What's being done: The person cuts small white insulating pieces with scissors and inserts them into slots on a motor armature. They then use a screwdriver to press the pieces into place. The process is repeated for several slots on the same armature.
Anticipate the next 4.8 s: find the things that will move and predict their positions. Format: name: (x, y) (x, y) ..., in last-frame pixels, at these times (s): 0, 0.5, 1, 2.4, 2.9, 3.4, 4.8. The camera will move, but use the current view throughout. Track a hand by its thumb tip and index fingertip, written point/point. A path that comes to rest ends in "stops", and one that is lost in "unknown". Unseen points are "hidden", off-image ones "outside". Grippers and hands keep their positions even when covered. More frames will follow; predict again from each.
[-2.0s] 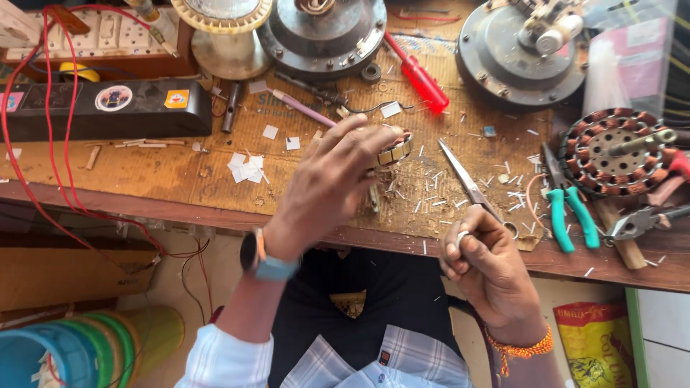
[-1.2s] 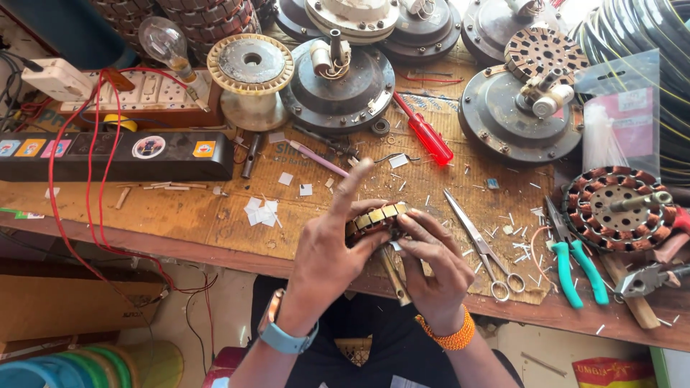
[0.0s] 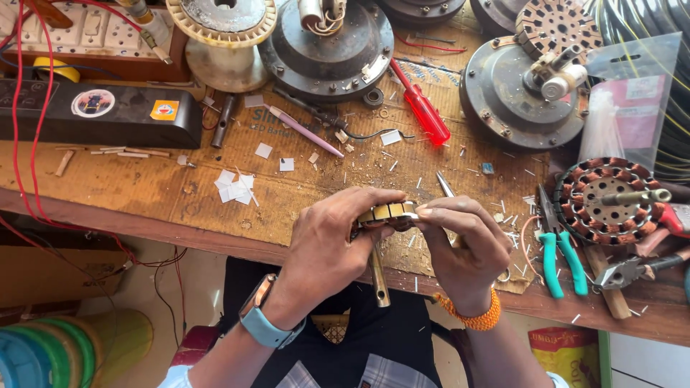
copper-wound motor armature with shaft: (384, 216) (385, 213) (384, 211) (391, 214) (394, 213) (385, 230) (375, 218)
small white insulating piece: (410, 217) (403, 221) (398, 214) (402, 220) (404, 221) (398, 240) (382, 225)
left hand: (388, 228)/(401, 195) (388, 226)/(404, 192) (395, 224)/(403, 189) (397, 227)/(392, 197) (398, 234)/(390, 200) (393, 249)/(407, 206) (371, 226)/(361, 205)
right hand: (415, 214)/(425, 209) (412, 222)/(416, 214) (415, 221)/(409, 211) (418, 240)/(412, 222) (420, 236)/(410, 220) (405, 248)/(416, 220) (389, 245)/(385, 192)

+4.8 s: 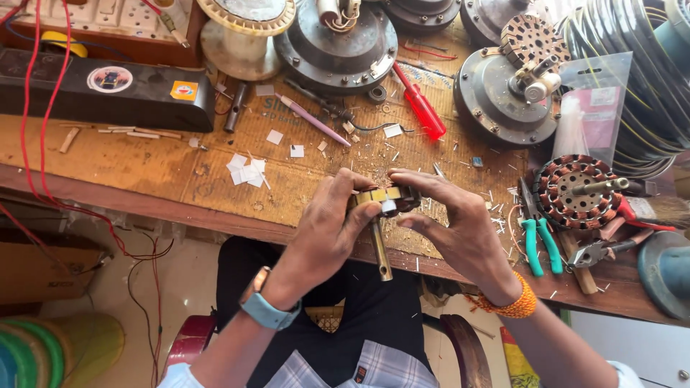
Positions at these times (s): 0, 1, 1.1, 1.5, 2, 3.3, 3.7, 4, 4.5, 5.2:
copper-wound motor armature with shaft: (383, 199) (384, 215) (385, 218) (386, 226) (393, 230) (387, 230) (388, 231) (389, 231) (389, 229) (385, 215)
small white insulating piece: (389, 206) (394, 225) (397, 226) (398, 237) (401, 244) (408, 253) (401, 244) (405, 244) (412, 242) hidden
left hand: (380, 206)/(369, 189) (395, 226)/(374, 196) (397, 229)/(376, 199) (405, 245)/(384, 205) (402, 243)/(386, 206) (407, 258)/(390, 217) (406, 247)/(385, 211) (405, 243)/(386, 215) (411, 244)/(388, 220) (396, 224)/(384, 187)
right hand: (396, 225)/(393, 175) (392, 224)/(398, 191) (394, 227)/(399, 192) (394, 236)/(401, 202) (399, 244)/(408, 204) (402, 251)/(410, 217) (400, 242)/(401, 208) (403, 246)/(404, 210) (409, 240)/(409, 213) (416, 223)/(408, 219)

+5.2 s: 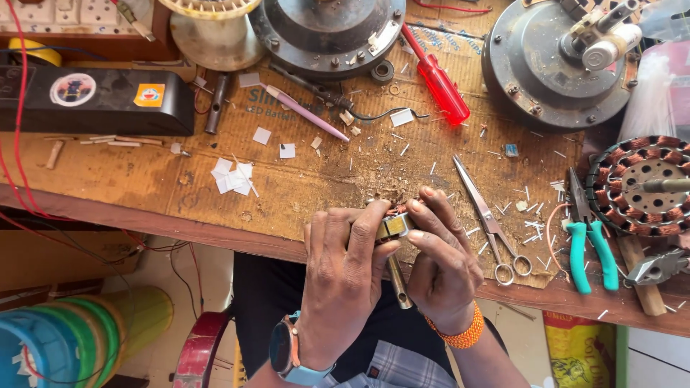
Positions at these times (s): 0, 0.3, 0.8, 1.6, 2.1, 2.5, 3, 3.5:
copper-wound motor armature with shaft: (386, 226) (393, 229) (390, 237) (382, 251) (380, 264) (383, 245) (377, 228) (345, 177)
left hand: (398, 238)/(383, 196) (403, 240)/(387, 200) (398, 266)/(393, 229) (410, 293)/(392, 257) (416, 303)/(392, 266) (410, 274)/(387, 239) (383, 251)/(378, 220) (345, 212)/(340, 188)
right hand: (427, 232)/(415, 230) (431, 229)/(419, 230) (408, 260)/(431, 231) (407, 290)/(417, 246) (408, 297)/(418, 259) (410, 273)/(419, 223) (527, 272)/(521, 252) (542, 258)/(541, 241)

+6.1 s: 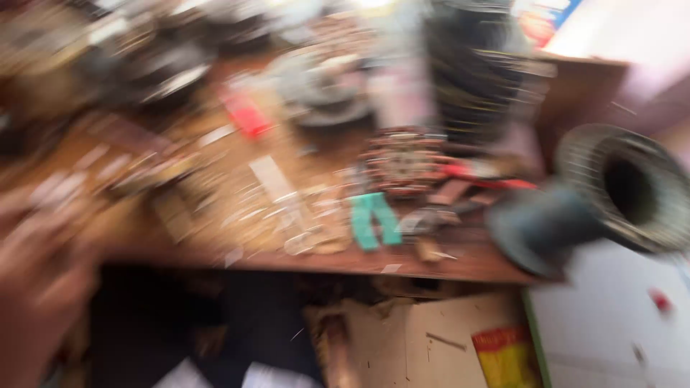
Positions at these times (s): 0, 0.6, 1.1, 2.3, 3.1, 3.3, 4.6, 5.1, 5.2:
copper-wound motor armature with shaft: (156, 175) (229, 192) (228, 209) (214, 212) (206, 208) (206, 207) (201, 196) (189, 190) (187, 189)
green-handled screwdriver: hidden (465, 302) (261, 214) (245, 211) (234, 237) (240, 229) (249, 211) (256, 192) (254, 180)
right hand: (543, 223)/(560, 222) (470, 275)/(470, 265) (246, 217)/(272, 192) (217, 209)/(226, 199) (204, 228)/(212, 217) (209, 224)/(218, 216) (215, 205)/(224, 198) (227, 188)/(240, 178) (228, 176)/(240, 167)

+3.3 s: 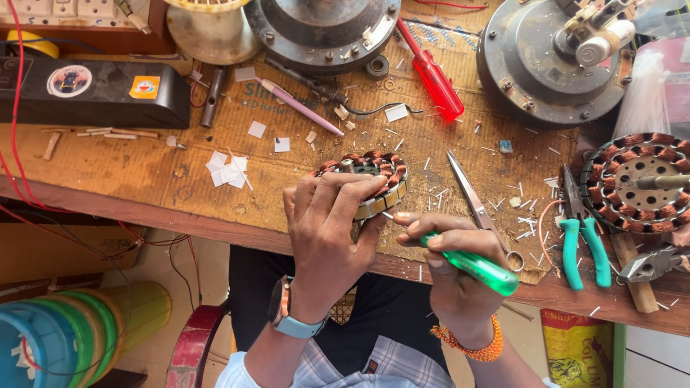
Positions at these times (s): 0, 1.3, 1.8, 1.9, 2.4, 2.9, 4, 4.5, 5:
green-handled screwdriver: (453, 254) (473, 239) (508, 232) (497, 210) (475, 190) (465, 196) (469, 161) stops
steel scissors: (481, 214) (481, 214) (481, 214) (481, 214) (481, 214) (481, 214) (481, 214) (497, 206) (492, 255)
left hand: (381, 214)/(379, 179) (395, 208)/(394, 177) (395, 212)/(393, 173) (391, 218)/(392, 171) (387, 217)/(397, 172) (390, 215)/(399, 170) (236, 184)/(200, 133) (224, 177)/(219, 151) (214, 239)/(204, 219)
right hand: (432, 252)/(440, 242) (446, 234)/(451, 222) (486, 228)/(493, 211) (483, 210)/(486, 192) (449, 191)/(455, 169) (440, 199)/(443, 176) (523, 248)/(534, 216) (519, 243)/(533, 218) (506, 313)/(529, 268)

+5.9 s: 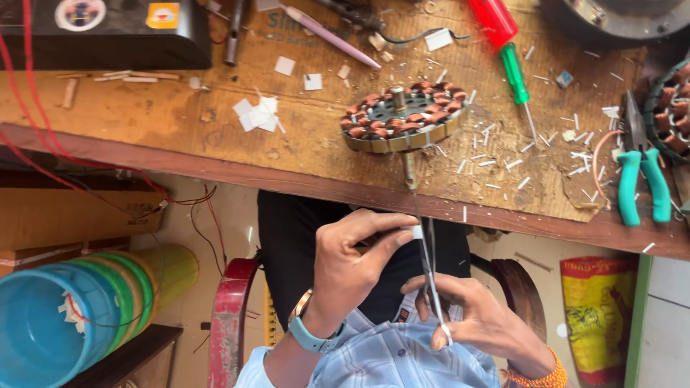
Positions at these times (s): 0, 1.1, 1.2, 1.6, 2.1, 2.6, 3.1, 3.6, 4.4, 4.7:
steel scissors: (431, 280) (475, 255) (479, 252) (439, 263) (425, 268) (426, 270) (483, 272) (538, 146) (520, 144) (520, 144)
small white insulating piece: (417, 232) (419, 213) (423, 224) (414, 217) (413, 226) (413, 226) (404, 207) (399, 214) (417, 236) (408, 222)
left hand: (404, 233)/(408, 222) (416, 218)/(415, 213) (415, 226)/(412, 223) (410, 214)/(411, 206) (406, 219)/(407, 220) (408, 217)/(410, 219) (397, 205)/(398, 202) (392, 217)/(389, 202) (408, 234)/(411, 230) (402, 225)/(402, 223)
right hand: (428, 352)/(410, 297) (455, 320)/(441, 286) (461, 322)/(443, 284) (441, 338)/(417, 287) (429, 346)/(409, 296) (429, 345)/(410, 292) (469, 311)/(463, 274) (565, 187)/(574, 169) (418, 237)/(424, 230) (413, 225)/(420, 217)

